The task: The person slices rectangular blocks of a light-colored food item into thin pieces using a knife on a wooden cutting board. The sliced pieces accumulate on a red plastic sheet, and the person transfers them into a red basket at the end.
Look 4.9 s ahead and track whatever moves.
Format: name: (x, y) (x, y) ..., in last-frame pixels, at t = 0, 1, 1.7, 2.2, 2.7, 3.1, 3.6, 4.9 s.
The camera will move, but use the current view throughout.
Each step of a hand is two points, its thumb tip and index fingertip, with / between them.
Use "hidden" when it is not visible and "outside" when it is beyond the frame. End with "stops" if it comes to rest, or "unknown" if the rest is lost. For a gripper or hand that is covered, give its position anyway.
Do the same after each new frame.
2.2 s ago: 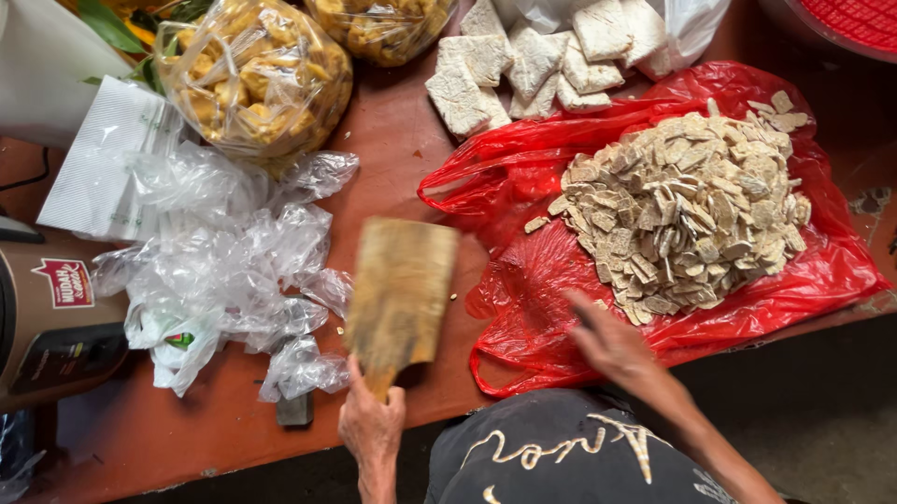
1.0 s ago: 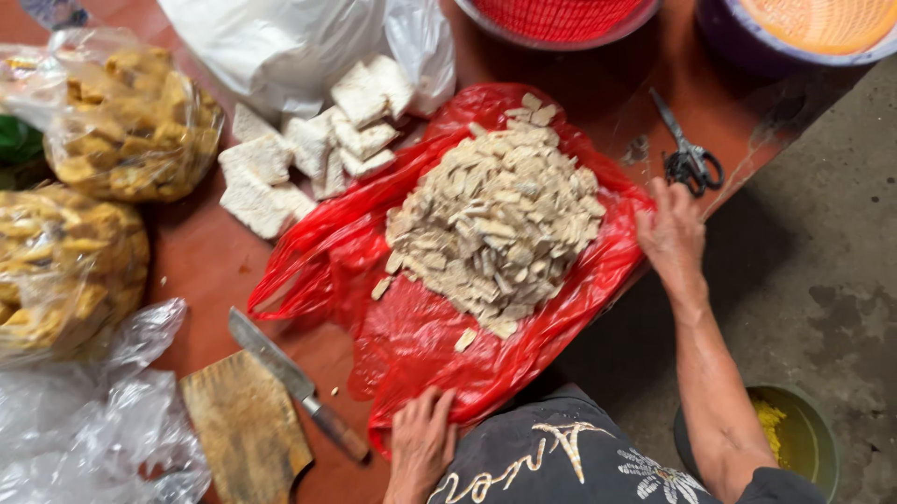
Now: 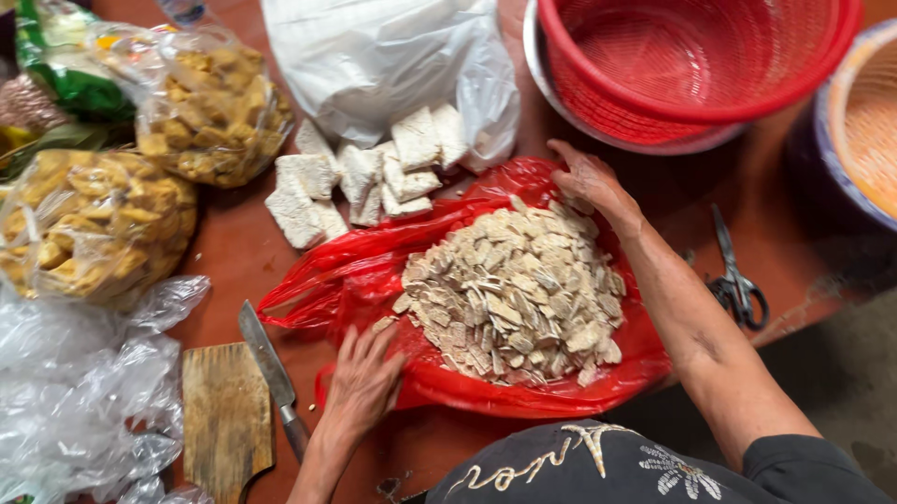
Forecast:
red plastic bag: (469, 301) (494, 297) (501, 292) (503, 288) (522, 280) (556, 283) (684, 22) outside
pile of pale food slices: (512, 291) (514, 311) (511, 301) (514, 278) (521, 284) (536, 292) outside (842, 87)
left hand: (398, 374)/(396, 359) (388, 290)/(391, 277) (381, 288)/(384, 277) (408, 318)/(412, 300) (425, 338)/(427, 330) (433, 357)/(435, 346) outside outside
right hand: (555, 179)/(551, 140) (648, 355)/(679, 317) (618, 363)/(638, 329) (607, 232)/(617, 218) (590, 231)/(581, 234) (603, 235)/(592, 238) (806, 12)/(789, 8) outside

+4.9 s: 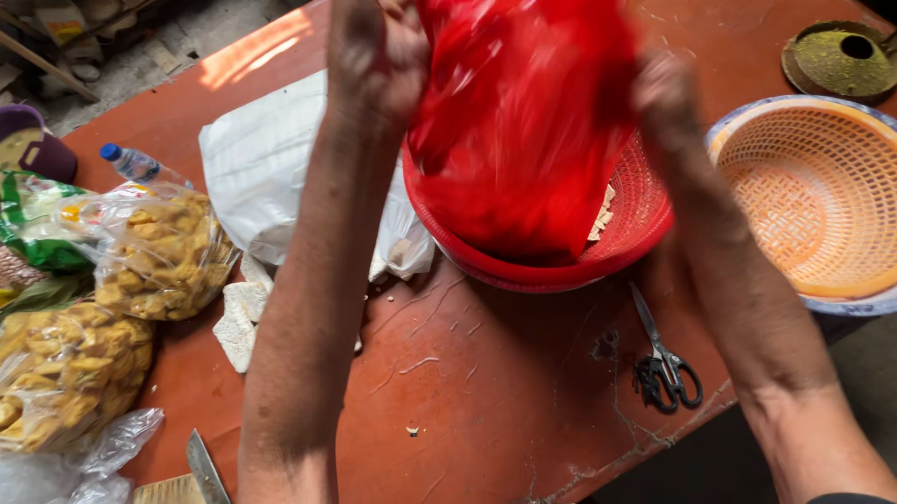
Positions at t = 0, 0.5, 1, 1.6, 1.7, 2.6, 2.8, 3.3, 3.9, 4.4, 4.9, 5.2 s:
wooden cutting board: (168, 493) (168, 493) (168, 493) (168, 493) (168, 493) (168, 493) outside outside outside (337, 483) (339, 459) (325, 470)
knife with wooden handle: (207, 473) (207, 473) (207, 473) (207, 473) (207, 473) (207, 473) (207, 473) outside (364, 457) (464, 369) (466, 349) (468, 354)
red plastic bag: (521, 126) (561, 104) (478, 285) (417, 417) (402, 426) (382, 431) stops
pile of pale food slices: (603, 213) (292, 323) stops

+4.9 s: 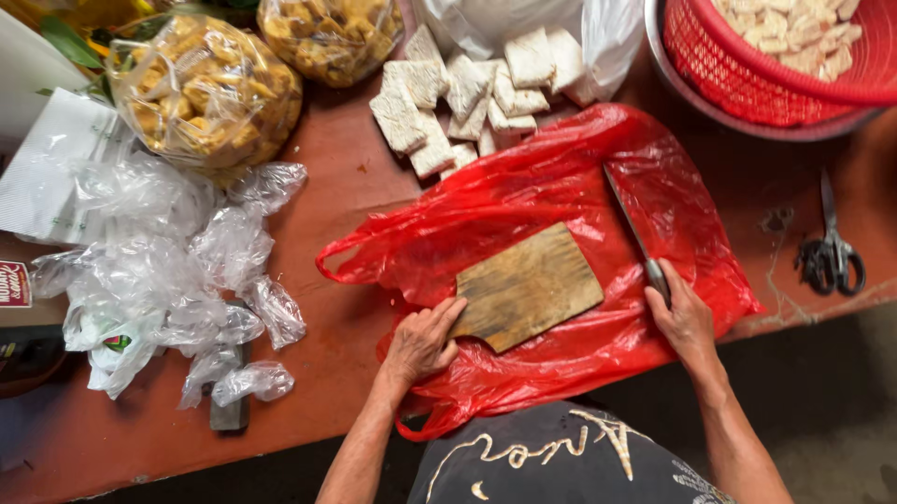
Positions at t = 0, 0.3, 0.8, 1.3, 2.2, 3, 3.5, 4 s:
wooden cutting board: (526, 287) (515, 290) (507, 278) stops
red plastic bag: (547, 266) (547, 266) (557, 257) (555, 255) (566, 263) (538, 270) (533, 252) (540, 245)
left hand: (449, 342)/(458, 299) (440, 343)/(446, 299) (427, 245)/(407, 222) (425, 235)/(405, 218) (485, 402)/(483, 360) (388, 253)/(368, 244) (391, 218)/(384, 233) (404, 347)/(400, 310)
right hand: (648, 291)/(662, 260) (652, 296)/(669, 264) (648, 295)/(662, 263) (704, 188)/(715, 155) (641, 308)/(645, 275) (662, 207)/(680, 179) (663, 116)/(668, 104) (607, 299)/(618, 262)

